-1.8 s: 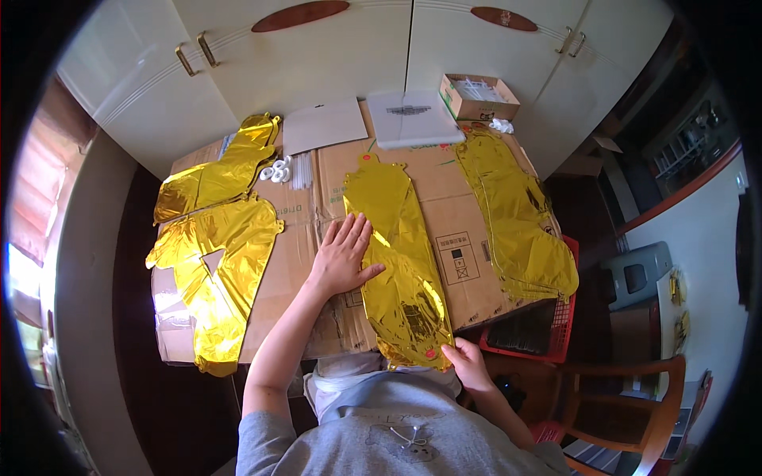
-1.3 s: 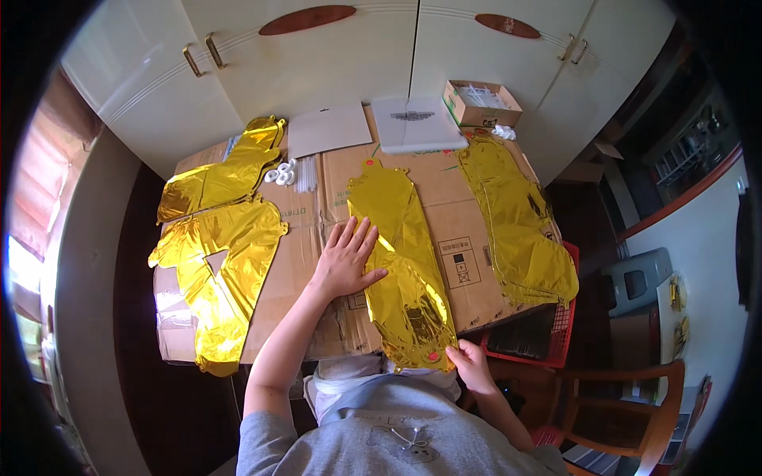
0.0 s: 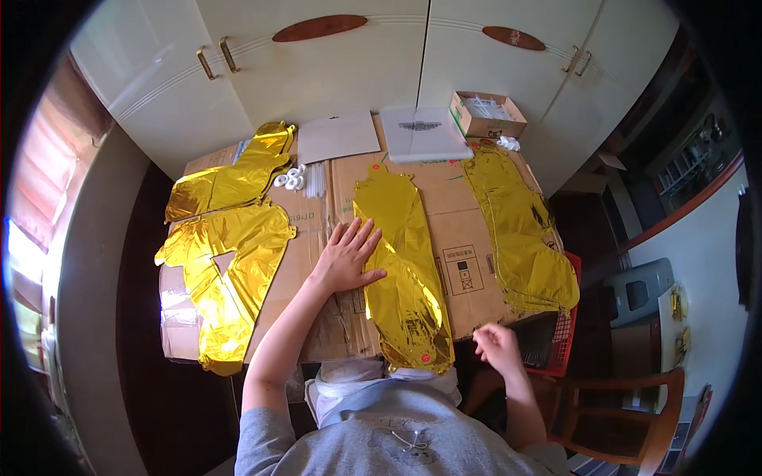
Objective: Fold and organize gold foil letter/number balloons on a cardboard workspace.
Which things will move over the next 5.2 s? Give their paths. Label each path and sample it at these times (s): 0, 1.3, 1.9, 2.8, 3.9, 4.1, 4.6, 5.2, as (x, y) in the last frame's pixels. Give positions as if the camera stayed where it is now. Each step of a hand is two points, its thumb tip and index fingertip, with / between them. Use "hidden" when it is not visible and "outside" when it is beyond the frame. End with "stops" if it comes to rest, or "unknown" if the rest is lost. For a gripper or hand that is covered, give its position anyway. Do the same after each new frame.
gold foil number 1 balloon: (402, 269) (402, 267) (402, 267) (402, 267) (402, 267) (405, 306) stops
grey cardboard backing card: (338, 137) (329, 134) (358, 161) (398, 245) (402, 249) (401, 249) (399, 248) (395, 245)
right hand: (473, 332)/(474, 339) (358, 155)/(361, 150) (399, 183)/(393, 176) (445, 292)/(442, 285) (451, 356)/(454, 351) (444, 339)/(443, 329) (425, 319)/(421, 305) (436, 290)/(427, 277)

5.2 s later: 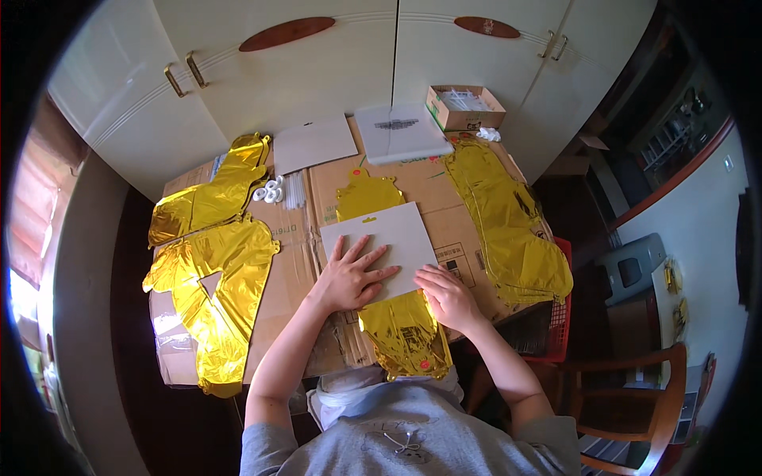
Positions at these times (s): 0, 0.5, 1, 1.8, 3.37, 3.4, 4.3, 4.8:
gold foil number 1 balloon: (398, 312) (398, 312) (398, 312) (398, 312) (395, 310) (397, 312) (378, 247) (378, 266)
grey cardboard backing card: (381, 253) (382, 253) (382, 252) (381, 253) (380, 251) (380, 251) (372, 248) (377, 278)
right hand: (427, 292)/(417, 280) (434, 288)/(420, 279) (433, 288)/(419, 277) (440, 320)/(422, 295) (431, 313)/(423, 308) (429, 305)/(423, 300) (399, 249)/(410, 242) (402, 274)/(411, 268)

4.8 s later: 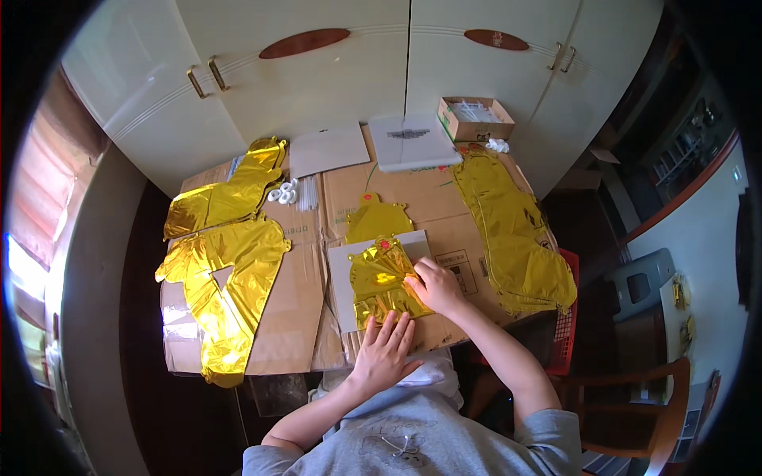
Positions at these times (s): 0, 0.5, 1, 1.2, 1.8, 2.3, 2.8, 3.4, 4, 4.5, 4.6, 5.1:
grey cardboard backing card: (381, 278) (381, 278) (381, 278) (381, 278) (385, 280) (387, 280) (388, 279) (404, 256) (479, 226) (473, 231) stops
left hand: (421, 361)/(410, 321) (419, 364)/(415, 319) (419, 366)/(415, 317) (419, 366)/(415, 317) (417, 365)/(415, 318) (419, 364)/(419, 315) (420, 358)/(423, 313) stops
right hand: (407, 278)/(417, 273) (411, 282)/(417, 246) (415, 294)/(411, 266) (419, 314)/(417, 264) (411, 253)/(422, 227) (413, 251)/(424, 232) (414, 232)/(424, 228) (444, 225)/(443, 219) (523, 218)/(530, 206) (437, 268)/(445, 245) (417, 276)/(428, 254) (421, 268)/(420, 256)

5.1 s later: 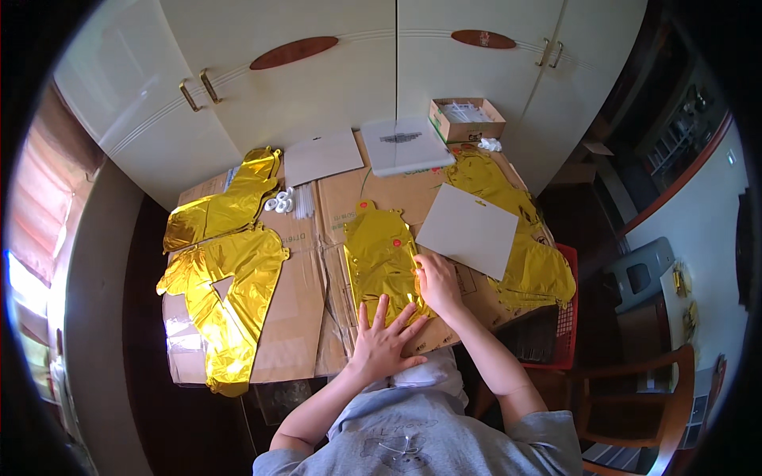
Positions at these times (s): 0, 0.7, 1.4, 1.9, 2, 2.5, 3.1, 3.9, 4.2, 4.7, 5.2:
left hand: (427, 360)/(426, 316) (409, 353)/(397, 314) (416, 369)/(394, 326) (370, 332)/(359, 321) (366, 326)/(358, 323) (367, 314)/(361, 313) (366, 308)/(362, 305) (363, 307)/(355, 306) (351, 292)/(353, 278) (356, 290)/(355, 264) (355, 305)/(360, 288)
right hand: (419, 270)/(418, 258) (394, 297)/(388, 277) (386, 305)/(376, 288) (387, 301)/(377, 284) (388, 300)/(377, 283) (384, 304)/(376, 282) (373, 328)/(372, 280) (377, 335)/(369, 328) stops

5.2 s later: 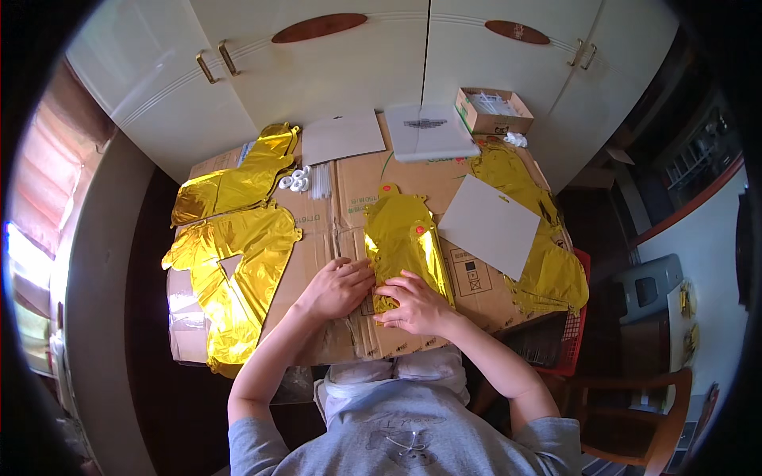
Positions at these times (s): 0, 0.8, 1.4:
left hand: (365, 293)/(373, 275) (362, 332)/(373, 301) (361, 346)/(378, 319)
right hand: (386, 328)/(379, 320) (387, 327)/(370, 305) (388, 327)/(371, 291)

